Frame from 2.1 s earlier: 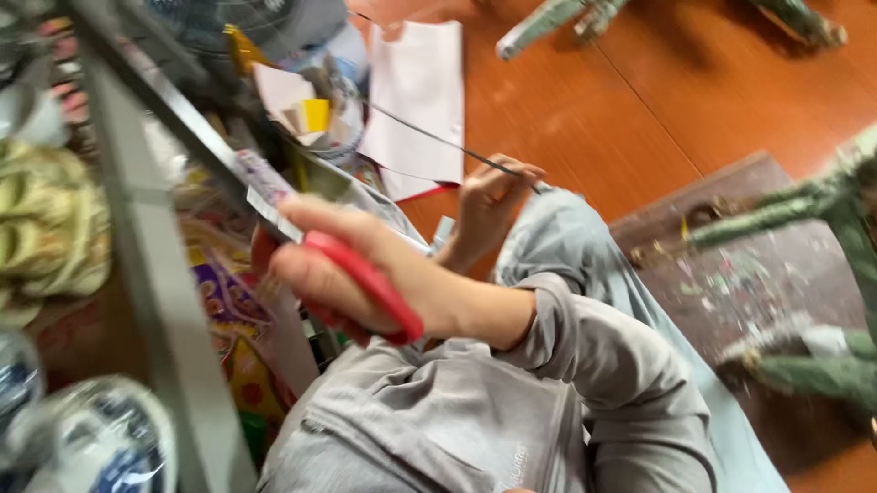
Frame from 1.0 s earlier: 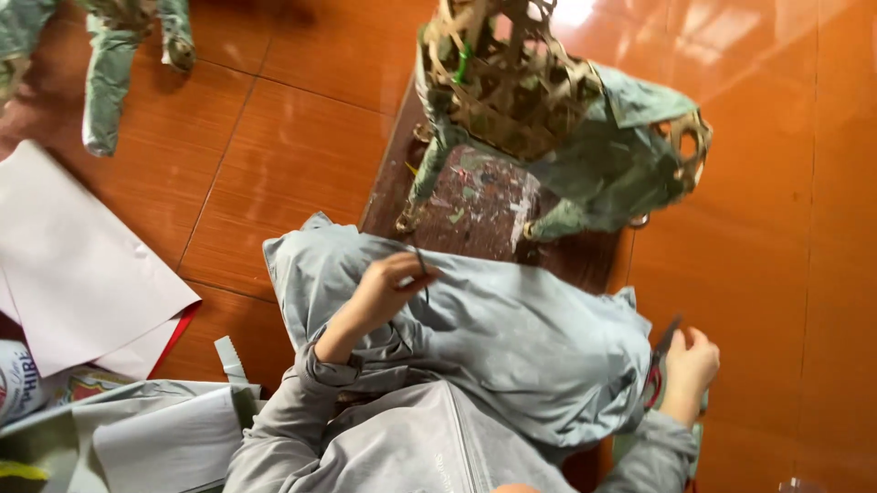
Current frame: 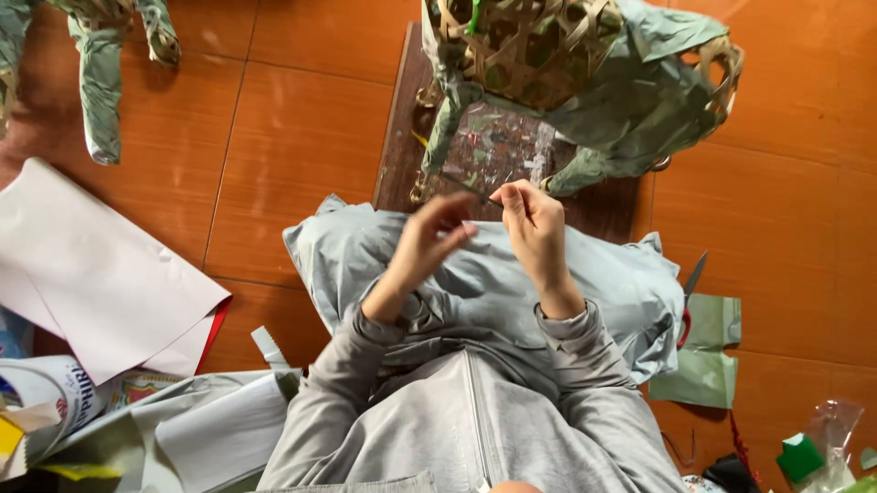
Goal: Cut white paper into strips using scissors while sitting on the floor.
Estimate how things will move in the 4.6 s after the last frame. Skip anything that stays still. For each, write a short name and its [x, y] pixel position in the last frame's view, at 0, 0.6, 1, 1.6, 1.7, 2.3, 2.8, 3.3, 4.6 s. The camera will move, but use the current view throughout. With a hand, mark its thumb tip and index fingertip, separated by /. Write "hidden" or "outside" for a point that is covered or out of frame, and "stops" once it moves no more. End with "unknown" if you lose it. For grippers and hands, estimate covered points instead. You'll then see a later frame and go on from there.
thin dark green tying strip: [473, 192] [470, 205] [659, 206] [557, 205] [572, 279] [518, 159] [516, 151] [507, 149] [507, 141]
woven bamboo horse frame partly covered in green paper: [575, 68] [575, 68] [571, 107] [533, 59] [527, 49] [557, 53] [541, 40] [544, 55] [540, 65]
left hand: [474, 231]/[472, 199] [402, 172]/[407, 183] [446, 178]/[444, 130] [464, 176]/[454, 147] [471, 176]/[456, 153] [451, 142]/[442, 122] [481, 96]/[482, 65] [489, 86]/[495, 71] [502, 92]/[497, 79]
right hand: [506, 187]/[495, 202] [592, 253]/[580, 248] [640, 233]/[630, 236] [554, 214]/[553, 194] [559, 207]/[557, 191] [536, 185]/[542, 193] [535, 184]/[538, 183] [523, 175]/[526, 171] [512, 159]/[518, 164]

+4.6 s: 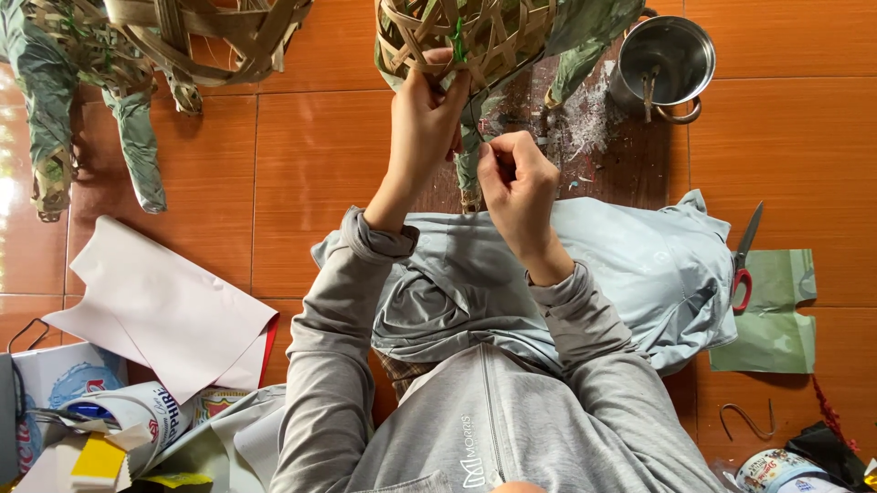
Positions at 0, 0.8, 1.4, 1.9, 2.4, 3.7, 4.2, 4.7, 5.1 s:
thin dark green tying strip: [478, 126] [466, 125] [456, 95] [457, 94] [448, 106] [450, 112] [428, 127] [378, 170] [381, 155]
woven bamboo horse frame partly covered in green paper: [500, 34] [499, 22] [498, 14] [501, 13] [501, 23] [495, 17] stops
left hand: [465, 72]/[459, 57] [449, 74]/[433, 78] [452, 76]/[441, 63] [452, 99]/[453, 58] [412, 82]/[442, 59] [405, 145]/[402, 144] [443, 129]/[437, 105] [446, 123]/[439, 114] [444, 113]/[431, 104]
right hand: [484, 146]/[493, 151] [464, 132]/[474, 139] [471, 91]/[477, 78] [465, 93]/[513, 45] [453, 100]/[516, 9] [467, 104]/[469, 111] [434, 151]/[439, 150] [474, 107]/[468, 90] [462, 110]/[465, 103]

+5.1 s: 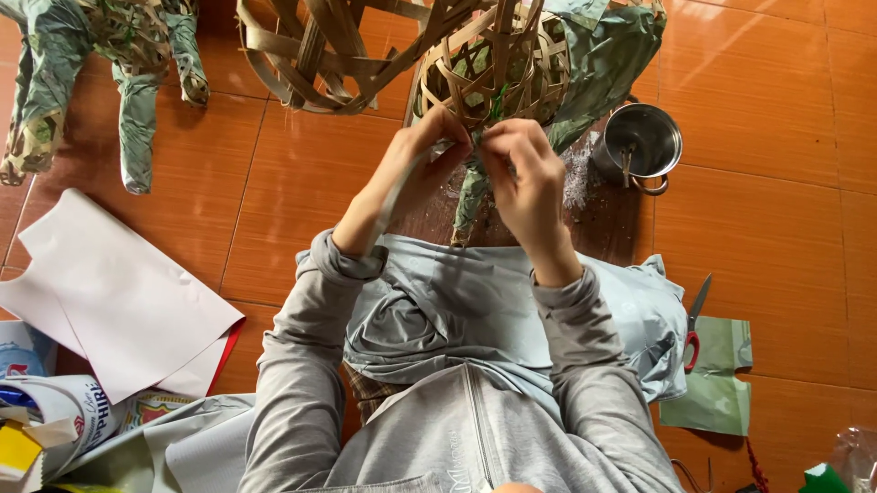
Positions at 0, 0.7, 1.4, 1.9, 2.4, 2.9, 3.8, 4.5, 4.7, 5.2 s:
thin dark green tying strip: [408, 175] [451, 160] [476, 151] [481, 145] [479, 157] [487, 141] [454, 137] [447, 139] [444, 143] [460, 155]
left hand: [466, 150]/[457, 140] [449, 146]/[451, 131] [478, 159]/[478, 152] [455, 162]/[452, 155] [455, 171]/[454, 165] [456, 164]/[464, 148] [447, 144]/[432, 129] [448, 146]/[426, 141] [445, 147]/[428, 144] [438, 165]/[440, 155]
right hand: [484, 146]/[488, 140] [480, 144]/[487, 143] [503, 146]/[499, 156] [500, 163]/[511, 158] [490, 173]/[500, 177] [467, 180]/[464, 172] [459, 155]/[461, 143] [453, 145]/[448, 139] [457, 147]/[454, 142] [477, 180]/[477, 182]

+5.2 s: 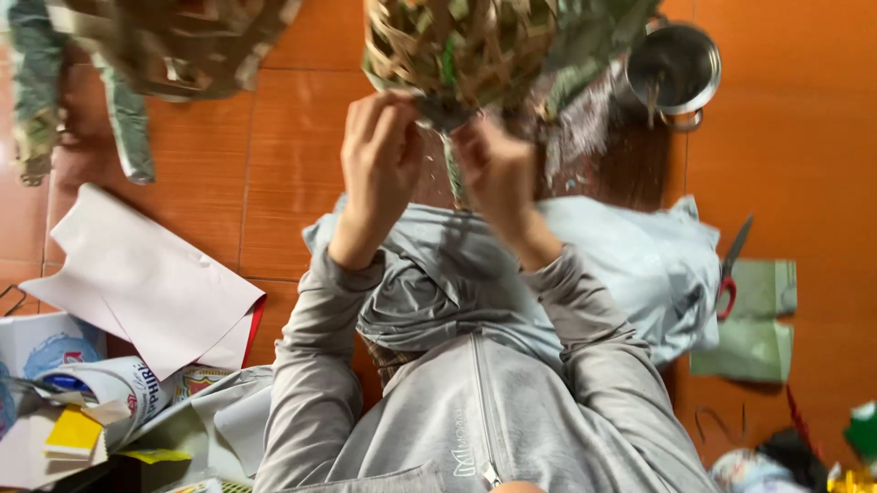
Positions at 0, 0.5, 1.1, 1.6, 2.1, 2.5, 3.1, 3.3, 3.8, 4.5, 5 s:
red-handled scissors: [728, 274] [728, 274] [729, 254] [544, 208] [423, 164] [749, 225] hidden hidden hidden [740, 265] [740, 265]
thin dark green tying strip: [436, 112] hidden hidden [395, 176] [362, 202] [325, 236] [279, 277] stops
woven bamboo horse frame partly covered in green paper: [504, 41] [504, 41] [504, 41] [504, 41] [504, 41] [504, 41] [448, 60] [418, 48] [473, 16] [560, 24] [561, 44]
left hand: [413, 125]/[413, 114] [429, 129]/[421, 134] [393, 183]/[390, 182] [365, 209]/[356, 210] [339, 247]/[327, 246] [268, 252]/[203, 231] [471, 213]/[437, 182] [459, 201]/[437, 178] [411, 164]/[417, 154] [449, 156]/[440, 147] [459, 161]/[437, 122]
right hand: [462, 137]/[461, 141] [677, 196]/[668, 192] [708, 267]/[739, 248] [556, 234]/[530, 218] [452, 190]/[436, 183] [725, 225]/[739, 226] [706, 166]/[702, 157] [560, 123]/[582, 80] [551, 104]/[576, 68] [582, 126]/[593, 115] [583, 154]/[592, 134]

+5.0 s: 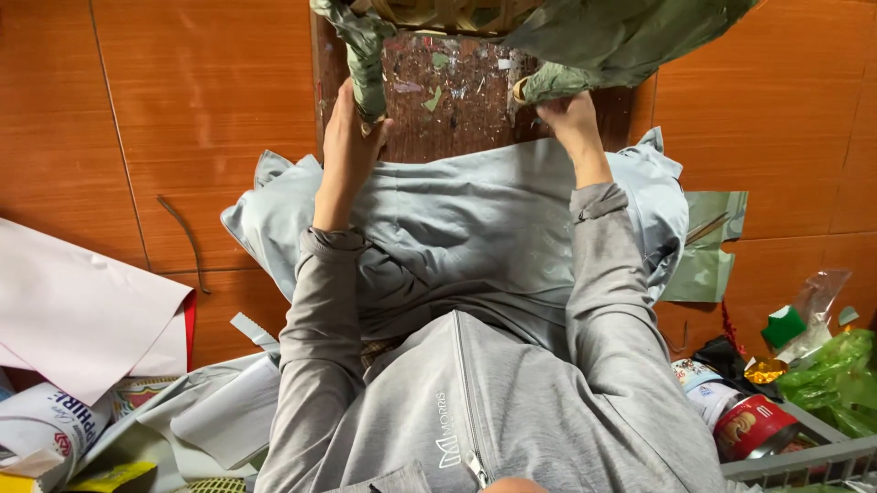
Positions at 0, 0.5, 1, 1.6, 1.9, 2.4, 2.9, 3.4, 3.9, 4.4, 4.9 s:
woven bamboo horse frame partly covered in green paper: [528, 21] outside outside [180, 218] [237, 260] [236, 234] [105, 166] outside outside outside [507, 17]
left hand: [391, 122]/[358, 73] [383, 120]/[372, 94] [355, 136]/[351, 102] [419, 127]/[476, 45] [415, 142]/[447, 104] [417, 145]/[450, 115] [386, 111]/outside [377, 143]/[371, 144] [247, 11]/outside [375, 113]/[354, 102] [383, 112]/[332, 86]
right hand: [535, 103]/[547, 77] [536, 91]/[548, 69] [652, 57]/outside [464, 166]/[469, 53] [510, 241]/[488, 86] [519, 236]/[518, 134] [432, 210]/[389, 194] [431, 201]/[403, 113] [493, 118]/[512, 54] [516, 94]/[520, 85] [532, 87]/[595, 57]

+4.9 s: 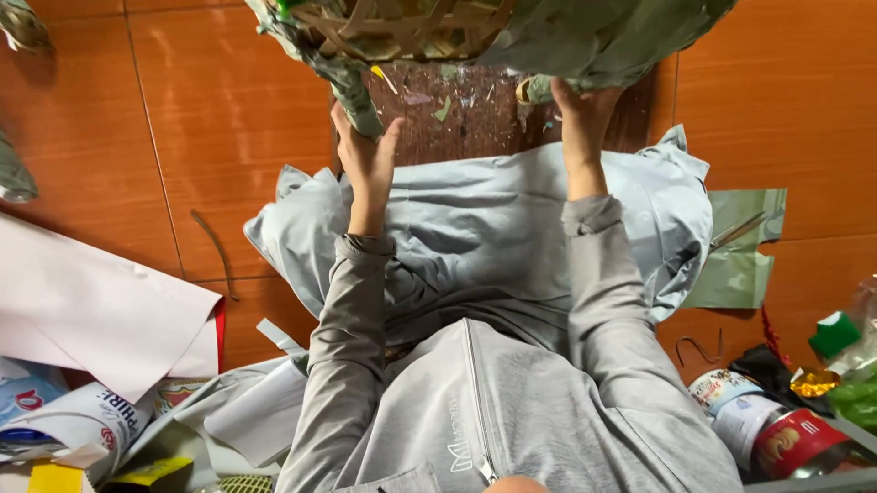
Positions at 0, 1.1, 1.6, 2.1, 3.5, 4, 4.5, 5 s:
woven bamboo horse frame partly covered in green paper: [500, 27] [544, 58] [501, 47] [483, 31] outside outside stops
left hand: [397, 119]/[346, 97] [387, 116]/[366, 112] [399, 124]/[362, 102] [351, 110]/[325, 47] outside [301, 83]/[291, 88] [258, 152]/[271, 173] [194, 324]/[199, 318]
right hand: [549, 80]/[619, 41] [575, 72]/[620, 49] [566, 72]/[639, 34] [538, 114]/[612, 65] [427, 71]/[443, 25] [427, 83]/[442, 38] [437, 69]/[457, 17] [331, 333]/[301, 330]

